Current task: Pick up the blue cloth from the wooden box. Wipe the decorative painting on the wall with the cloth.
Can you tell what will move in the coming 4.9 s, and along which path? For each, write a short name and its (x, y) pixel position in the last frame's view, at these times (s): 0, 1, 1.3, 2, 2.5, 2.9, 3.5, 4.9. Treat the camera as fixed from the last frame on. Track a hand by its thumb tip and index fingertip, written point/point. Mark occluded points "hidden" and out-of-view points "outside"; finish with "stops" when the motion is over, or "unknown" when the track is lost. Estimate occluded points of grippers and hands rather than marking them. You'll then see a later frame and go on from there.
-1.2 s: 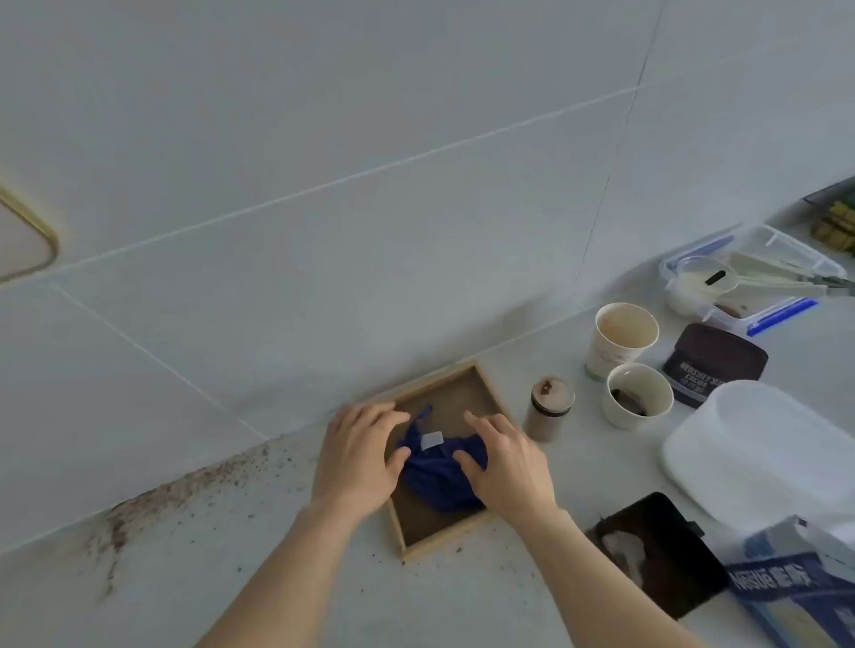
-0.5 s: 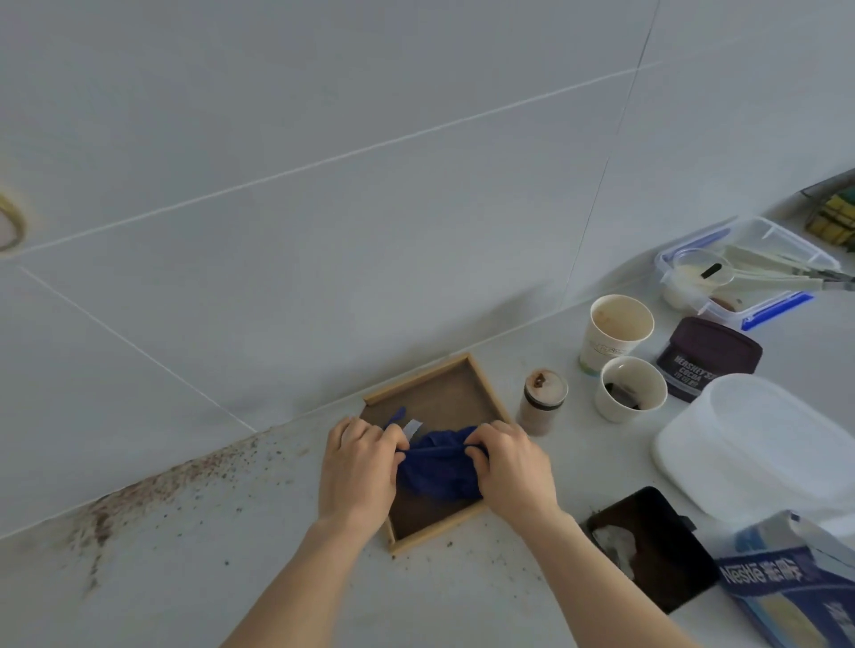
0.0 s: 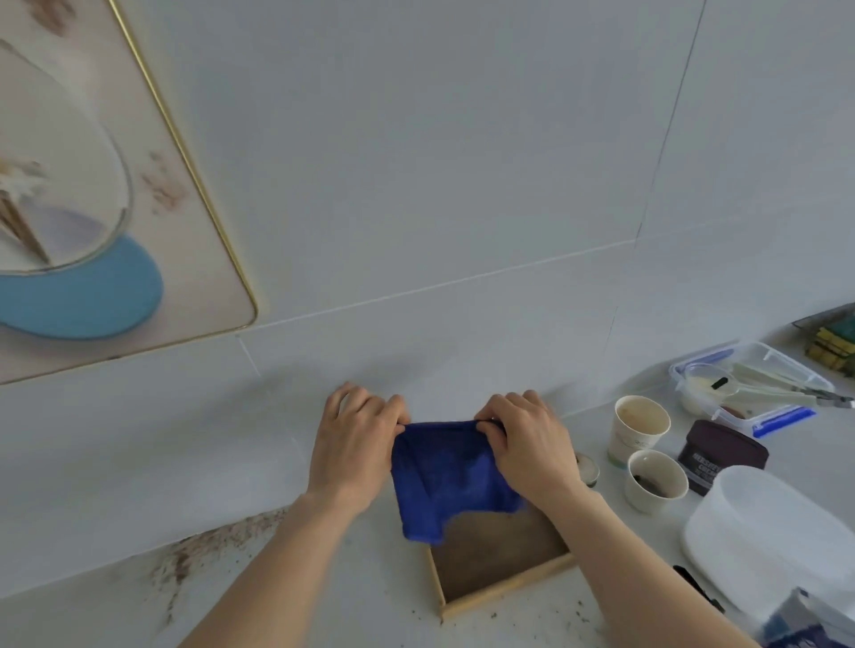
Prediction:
blue cloth: (448, 474) (42, 403) outside (89, 119) (132, 158) (221, 289) (121, 227) outside
left hand: (393, 430)/(394, 432) (34, 241)/(9, 238) (16, 218)/outside (17, 179)/outside (52, 187)/outside (42, 181)/outside (6, 161)/outside (9, 144)/outside
right hand: (489, 417)/(485, 423) (66, 195)/(69, 234) (168, 299)/(115, 373) (128, 139)/(109, 67) (132, 199)/(135, 150) (260, 323)/(204, 294) (134, 193)/(102, 166) outside

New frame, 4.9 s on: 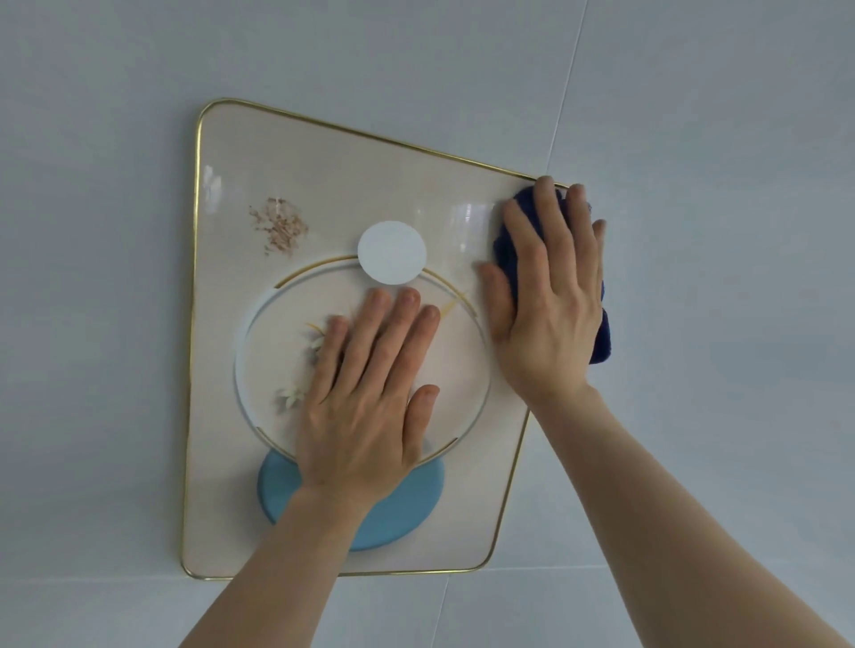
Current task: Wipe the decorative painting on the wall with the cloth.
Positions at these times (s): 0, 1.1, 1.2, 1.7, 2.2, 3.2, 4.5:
blue cloth: (548, 267) (566, 535) (566, 452) (328, 202) (272, 194) (312, 182) (389, 510)
left hand: (424, 374)/(420, 303) (389, 386)/(372, 308) (318, 360)/(292, 282) (219, 304)/(182, 225) (210, 306)/(186, 231) (226, 314)/(191, 235) (226, 315)/(183, 235)
right hand: (500, 254)/(525, 207) (567, 477)/(525, 452) (560, 388)/(543, 338) (305, 204)/(312, 143) (249, 211)/(253, 143) (279, 184)/(282, 126) (372, 552)/(302, 525)

